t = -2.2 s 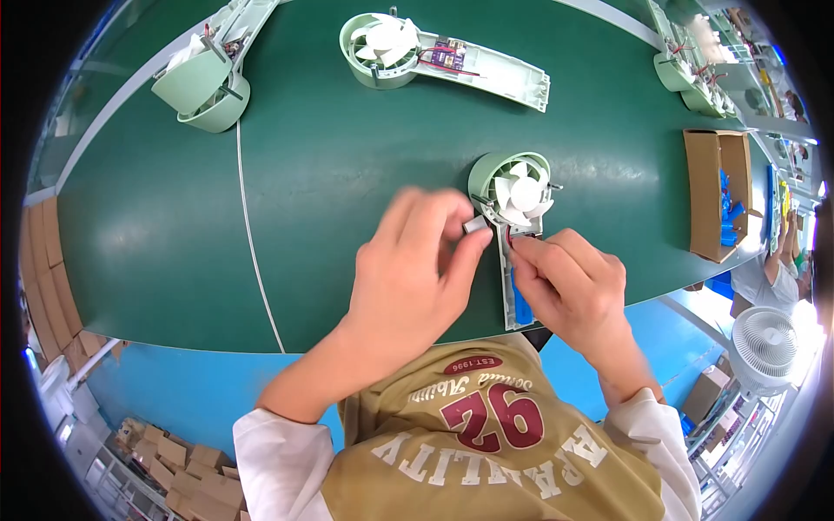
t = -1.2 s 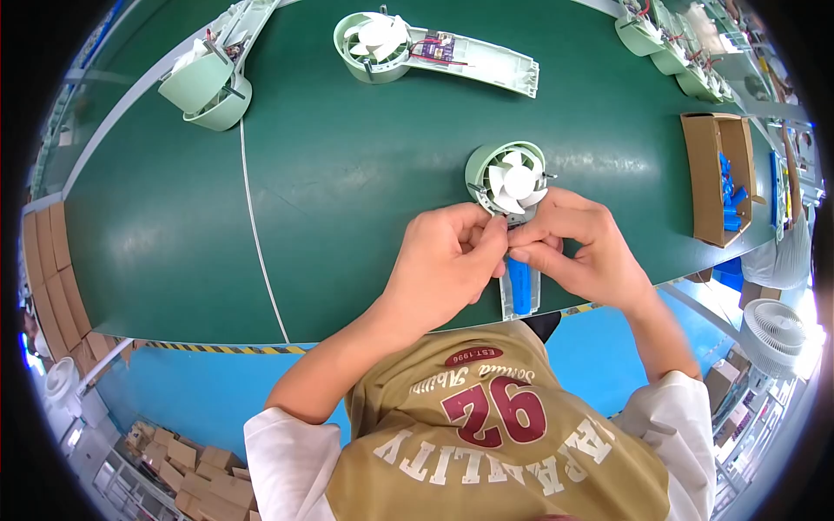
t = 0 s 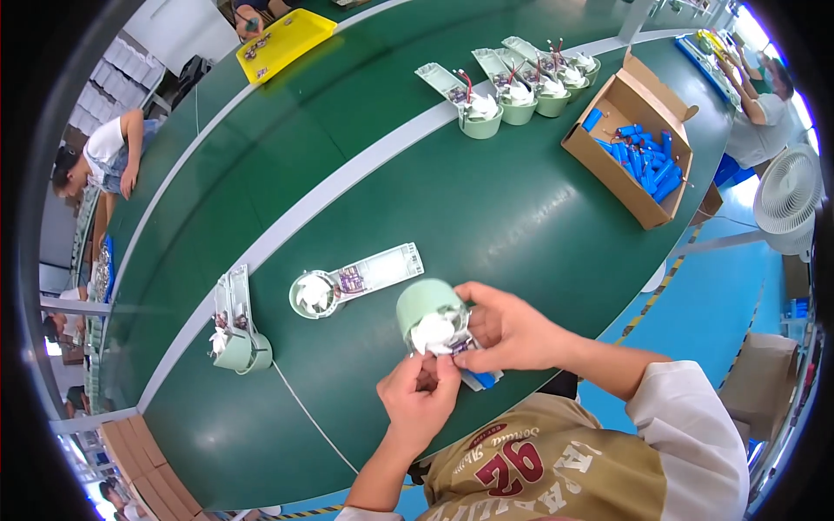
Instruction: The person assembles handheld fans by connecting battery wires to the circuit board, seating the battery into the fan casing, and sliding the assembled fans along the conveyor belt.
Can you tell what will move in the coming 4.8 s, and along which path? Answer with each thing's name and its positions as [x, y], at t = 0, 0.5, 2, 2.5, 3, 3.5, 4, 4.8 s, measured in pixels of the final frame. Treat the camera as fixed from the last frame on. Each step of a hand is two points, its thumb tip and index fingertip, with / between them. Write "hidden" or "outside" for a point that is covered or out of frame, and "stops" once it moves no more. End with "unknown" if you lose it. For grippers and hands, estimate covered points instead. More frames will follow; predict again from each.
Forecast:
green handheld fan casing with battery: [450, 339] [359, 100] hidden hidden hidden hidden hidden hidden
green handheld fan casing: [349, 280] [349, 280] [412, 297] [413, 294] [407, 295] [409, 293] [408, 287] [393, 302]
left hand: [442, 357]/[439, 355] [380, 344]/[368, 335] [434, 335]/[419, 334] [425, 326]/[401, 315] [427, 319]/[414, 313] [398, 293]/[384, 275] [399, 277]/[390, 259] [378, 267]/[375, 257]
right hand: [458, 362]/[437, 305] [338, 96]/[331, 91] [427, 317]/[434, 326] [437, 300]/[441, 308] [434, 297]/[428, 304] [444, 263]/[444, 265] [431, 263]/[434, 263] [433, 267]/[424, 265]

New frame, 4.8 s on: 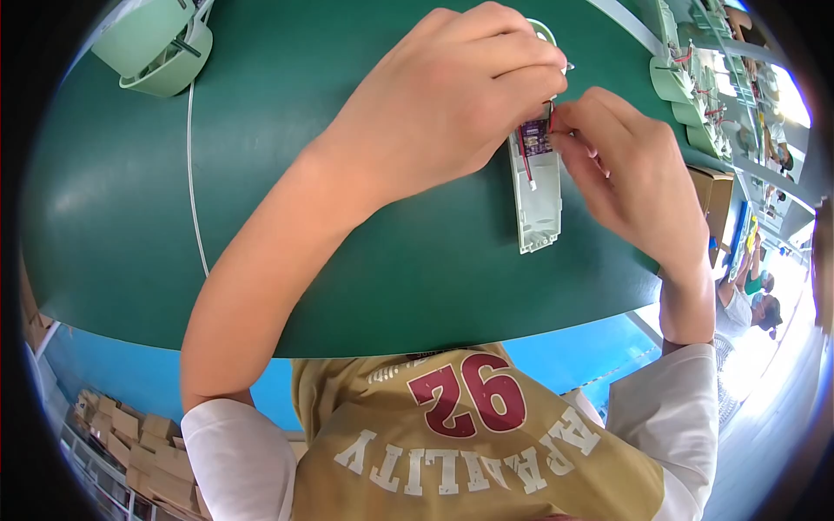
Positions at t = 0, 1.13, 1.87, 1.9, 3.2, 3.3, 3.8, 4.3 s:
green handheld fan casing: [533, 133] [535, 158] [527, 140] [528, 139] [530, 129] [531, 135] [525, 134] [524, 138]
left hand: [529, 70]/[561, 60] [536, 121]/[556, 91] [529, 106]/[564, 96] [530, 105]/[566, 96] [498, 189]/[505, 168] [494, 191]/[498, 168] [488, 180]/[491, 155] [490, 178]/[495, 155]
right hand: [568, 137]/[566, 125] [571, 136]/[566, 132] [547, 141]/[544, 124] [549, 137]/[546, 121] [519, 170]/[511, 172] [520, 168]/[511, 166] [537, 157]/[535, 141] [534, 153]/[538, 144]

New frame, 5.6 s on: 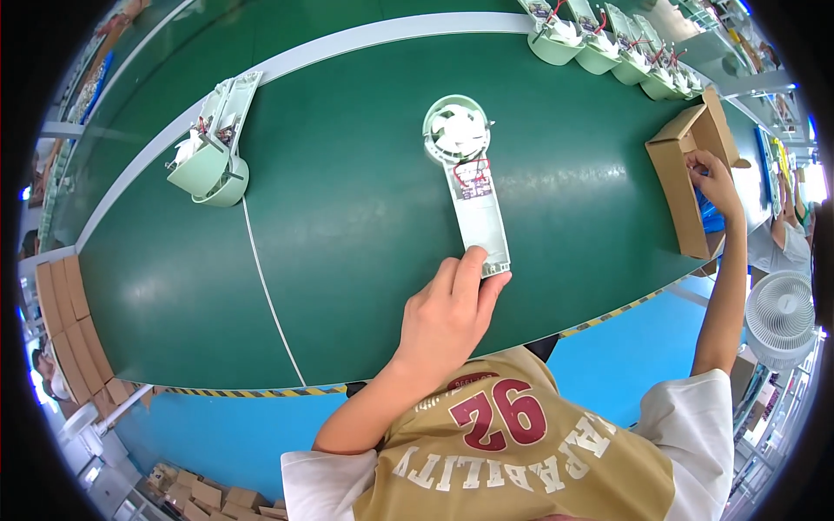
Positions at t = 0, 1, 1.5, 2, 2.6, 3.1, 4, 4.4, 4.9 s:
green handheld fan casing: [470, 177] [450, 186] [450, 186] [450, 186] [450, 186] [450, 186] [446, 195] [458, 195] [461, 199]
blue cylindrical battery: hidden [531, 294] [533, 312] [550, 314] [561, 300] [583, 238] [510, 204] [519, 222] [530, 243]
left hand: [504, 278]/[481, 253] [528, 320]/[509, 281] [528, 339]/[514, 301] [519, 347]/[521, 308] [499, 315]/[509, 299] [467, 257]/[430, 235] [466, 227]/[455, 234] [473, 223]/[468, 229] [478, 229]/[474, 243]
right hand: [687, 166]/[687, 160] [570, 276]/[552, 252] [560, 292]/[537, 273] [529, 326]/[530, 312] [525, 318]/[527, 310] [542, 244]/[538, 241] [498, 196]/[491, 193] [502, 207]/[491, 204] [505, 231]/[486, 203]

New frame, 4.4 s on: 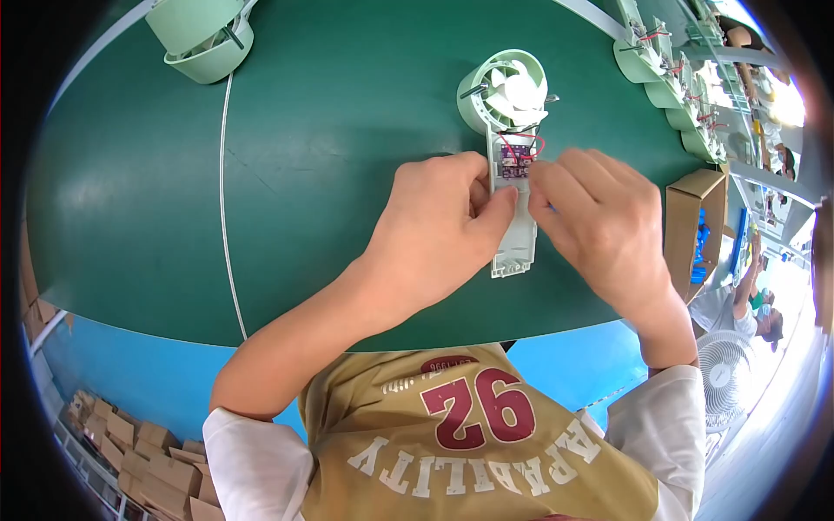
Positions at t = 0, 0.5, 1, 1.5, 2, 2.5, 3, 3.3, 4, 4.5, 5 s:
green handheld fan casing: [513, 158] [515, 164] [495, 200] [489, 217] [501, 220] [504, 226] [501, 225] [501, 220] [504, 223] [504, 225] [513, 224]
blue cylindrical battery: [569, 213] [567, 238] [565, 261] [527, 283] [518, 269] [512, 269] [509, 271] [497, 280] [503, 289] [501, 289] [516, 283]
left hand: [508, 195]/[494, 199] [511, 203]/[497, 216] [495, 247]/[476, 251] [490, 281]/[488, 250] [496, 275]/[497, 255] [496, 279]/[496, 267] [498, 278]/[493, 274] [474, 261]/[463, 241] [489, 209]/[474, 210] [483, 220]/[460, 210] [472, 221]/[448, 206]
right hand: [546, 189]/[543, 182] [534, 216]/[535, 179] [536, 281]/[532, 219] [517, 305]/[530, 254] [518, 291]/[527, 259] [518, 299]/[525, 286] [515, 303]/[515, 288] [526, 265]/[536, 235] [491, 252]/[494, 237] [486, 244]/[518, 237] [511, 177]/[514, 138]

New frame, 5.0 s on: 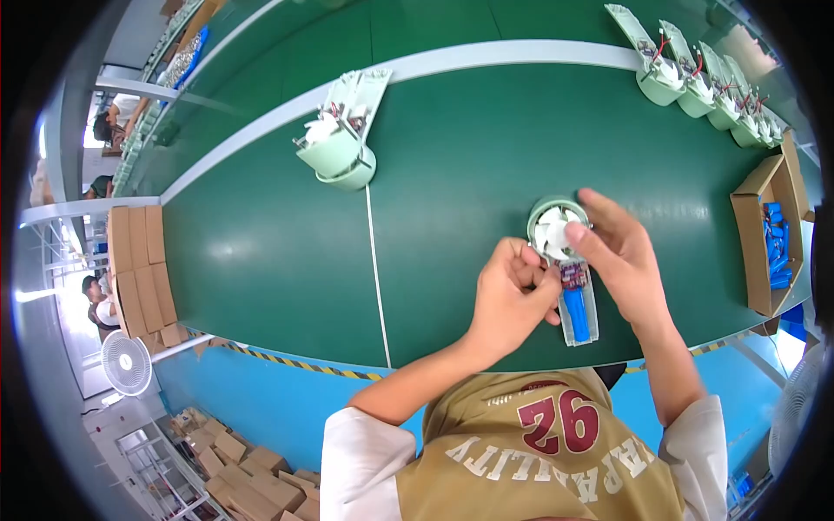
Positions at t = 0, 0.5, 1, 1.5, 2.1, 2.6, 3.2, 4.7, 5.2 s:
green handheld fan casing: [569, 270] [519, 75] outside outside stops
green fan casing with white tag: [335, 125] [335, 125] [367, 110] [373, 105] [563, 254] [574, 269] [562, 267] stops
green handheld fan casing: [360, 135] [360, 135] [383, 128] [371, 124] stops
blue cylindrical battery: [576, 314] [524, 109] outside outside stops
blue cylindrical battery: hidden hidden hidden hidden hidden hidden hidden [796, 243] [816, 274]
left hand: [553, 270]/[533, 261] [421, 182]/[312, 168] [361, 164]/[338, 110] [353, 141]/[332, 60] [531, 269]/[555, 195] [534, 266]/[575, 203] [508, 286]/[511, 242] [591, 334]/[602, 319] [583, 336]/[592, 322]
right hand: [568, 234]/[577, 196] [527, 29]/[511, 42] outside [401, 137]/[395, 80] [588, 292]/[590, 239] [598, 307]/[608, 267] [759, 214]/[765, 201] [791, 238]/[798, 239] [814, 255]/[809, 244]

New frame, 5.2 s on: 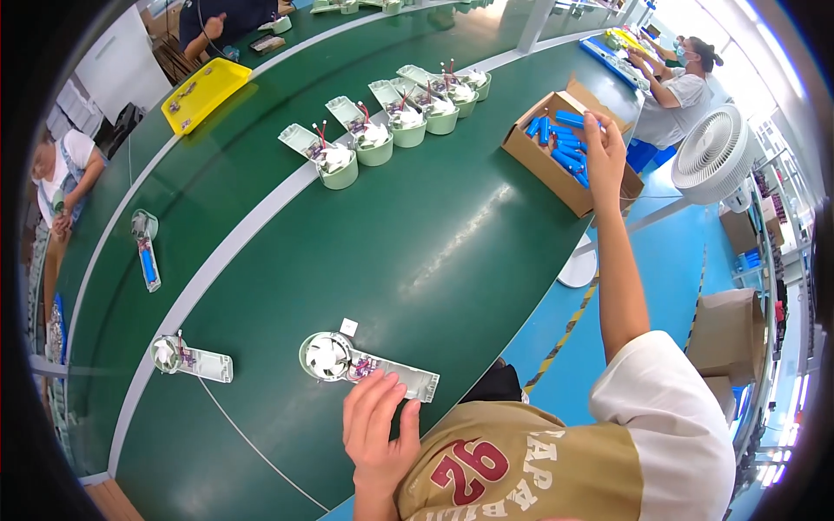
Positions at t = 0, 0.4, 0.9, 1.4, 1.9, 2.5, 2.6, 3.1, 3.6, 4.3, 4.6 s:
blue cylindrical battery: [601, 126] [454, 362] [433, 391] [440, 387] [447, 384] [406, 346] [405, 342] [405, 356] [404, 353] stops
left hand: [410, 399]/[400, 388] [460, 387]/[428, 352] [451, 399]/[421, 391] [430, 413]/[414, 396] [419, 408]/[406, 403] [392, 387]/[369, 391] [387, 384]/[377, 394] [386, 381]/[382, 397] [384, 383]/[381, 400] [380, 379]/[386, 378] [384, 382]/[390, 389]
right hand: [583, 118]/[575, 117] [442, 385]/[439, 361] [432, 374]/[407, 389] [446, 405]/[445, 407] [433, 403]/[428, 401] [397, 363]/[390, 359] [396, 356]/[387, 355] [395, 351]/[382, 356] [408, 360]/[381, 365] [388, 355]/[369, 363] [403, 364]/[379, 354]

